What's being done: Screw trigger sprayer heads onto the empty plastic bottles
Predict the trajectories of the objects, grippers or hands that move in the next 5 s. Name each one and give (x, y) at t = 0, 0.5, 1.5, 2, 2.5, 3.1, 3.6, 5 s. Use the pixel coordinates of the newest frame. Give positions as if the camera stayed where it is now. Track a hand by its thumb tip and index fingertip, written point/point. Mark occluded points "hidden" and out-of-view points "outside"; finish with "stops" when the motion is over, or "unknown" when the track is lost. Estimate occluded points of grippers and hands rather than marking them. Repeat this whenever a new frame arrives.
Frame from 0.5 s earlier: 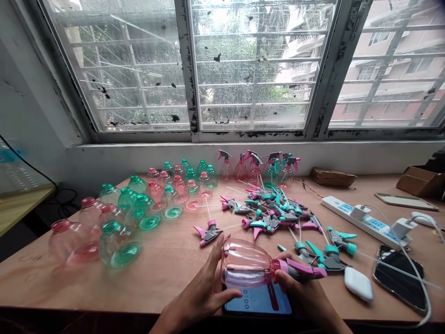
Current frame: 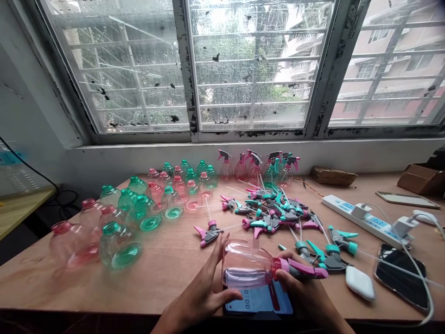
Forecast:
left hand: (238, 294)/(224, 236) (239, 298)/(223, 235) (240, 303)/(227, 238) (239, 297)/(227, 237) (238, 295)/(226, 238) (237, 290)/(224, 235) (237, 296)/(227, 238) (238, 291)/(223, 235)
right hand: (274, 269)/(277, 269) (274, 270)/(274, 269) (279, 262)/(276, 262) (279, 261)/(278, 268) (280, 261)/(275, 263) (280, 260)/(277, 263) (278, 261)/(277, 263) (276, 265)/(276, 262)

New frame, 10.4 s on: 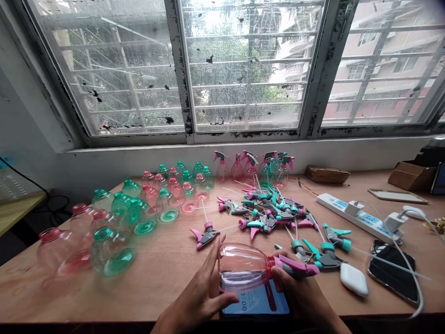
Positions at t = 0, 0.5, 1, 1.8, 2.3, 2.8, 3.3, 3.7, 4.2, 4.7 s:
translucent pink bottle: (243, 267) (243, 266) (243, 267) (243, 267) (242, 270) (244, 272) (242, 257) stops
left hand: (235, 300)/(221, 239) (232, 289)/(222, 239) (229, 282)/(220, 238) (234, 297)/(222, 239) (234, 292)/(222, 239) (232, 296)/(222, 241) (226, 275)/(221, 239) (225, 274)/(223, 241) (224, 274)/(225, 254) (230, 286)/(224, 254)
right hand: (271, 265)/(273, 267) (271, 266)/(272, 266) (273, 264)/(272, 268) (273, 266)/(278, 277) (274, 269)/(274, 281) (273, 270)/(276, 284) (273, 267)/(271, 274) (273, 266)/(272, 268) (278, 264)/(283, 290) (276, 268)/(273, 278)

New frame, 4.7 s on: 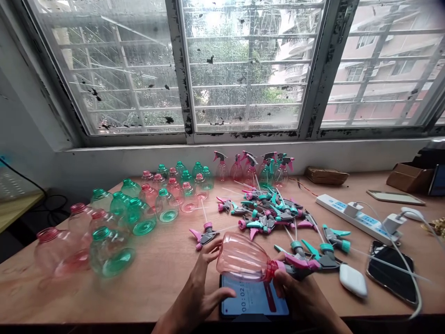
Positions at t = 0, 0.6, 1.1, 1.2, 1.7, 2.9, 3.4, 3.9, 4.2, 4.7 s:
translucent pink bottle: (243, 257) (242, 261) (246, 261) (246, 259) (245, 259) (248, 264) (239, 263) (238, 235) (222, 167) (221, 177)
pink and grey trigger sprayer head: (295, 267) (295, 271) (297, 264) (297, 262) (297, 265) (303, 278) (294, 287) (282, 232) (237, 160) (220, 160)
left hand: (230, 286)/(224, 254) (227, 281)/(224, 255) (226, 278)/(226, 258) (228, 278)/(226, 256) (231, 287)/(227, 259) (227, 280)/(227, 258) (228, 288)/(220, 243) (221, 270)/(205, 231) (224, 269)/(211, 233) (227, 275)/(218, 237)
right hand: (276, 269)/(273, 279) (273, 274)/(270, 285) (277, 265)/(275, 278) (278, 263)/(278, 283) (277, 264)/(274, 276) (277, 268)/(283, 299) (269, 281)/(269, 294) (266, 234)/(267, 230) (229, 163)/(234, 161) (219, 167)/(223, 164)

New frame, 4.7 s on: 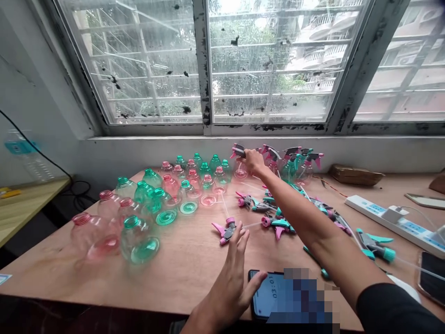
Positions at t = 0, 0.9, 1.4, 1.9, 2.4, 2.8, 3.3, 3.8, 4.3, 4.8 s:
translucent green bottle: (139, 240) (139, 240) (139, 240) (193, 244) (215, 245) (216, 240) (216, 233) (215, 236) (219, 241) (222, 242)
pink and grey trigger sprayer head: (277, 225) (277, 225) (277, 225) (277, 225) (277, 225) (277, 225) (277, 225) (277, 225) (272, 219) (265, 222)
left hand: (260, 273)/(250, 232) (262, 281)/(253, 237) (179, 222)/(159, 203) (205, 239)/(190, 213) (233, 254)/(214, 230) (230, 253)/(211, 230) (224, 245)/(211, 228) (218, 240)/(207, 224) (216, 240)/(212, 230) (222, 242)/(214, 228)
right hand: (240, 159)/(243, 156) (251, 159)/(255, 162) (398, 316)/(379, 282) (334, 271)/(321, 255) (333, 266)/(322, 254) (324, 268)/(320, 252) (324, 267)/(322, 252) (288, 240)/(278, 220) (268, 223)/(258, 213) (268, 233)/(262, 218)

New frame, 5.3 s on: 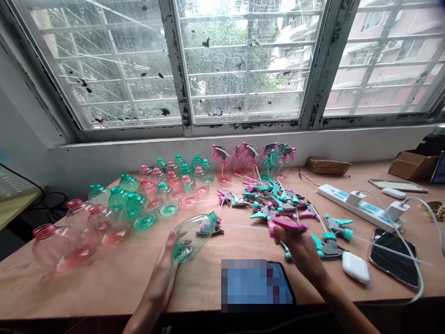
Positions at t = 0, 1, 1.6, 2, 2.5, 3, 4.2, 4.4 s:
translucent green bottle: (194, 238) (215, 247) (241, 252) (238, 251) (247, 250) (244, 257) (241, 257) (240, 258)
pink and grey trigger sprayer head: (286, 227) (301, 248) (299, 265) (296, 268) (304, 262) (303, 268) (298, 274) (297, 275)
left hand: (174, 231)/(188, 229) (193, 240)/(211, 232) (220, 262)/(217, 227) (218, 261)/(218, 228) (230, 269)/(218, 230) (237, 281)/(219, 231) (238, 281)/(213, 227) (238, 285)/(214, 228)
right hand: (273, 225)/(273, 236) (291, 247)/(281, 250) (277, 268)/(275, 254) (268, 269)/(272, 253) (277, 258)/(278, 257) (274, 264)/(275, 255) unknown

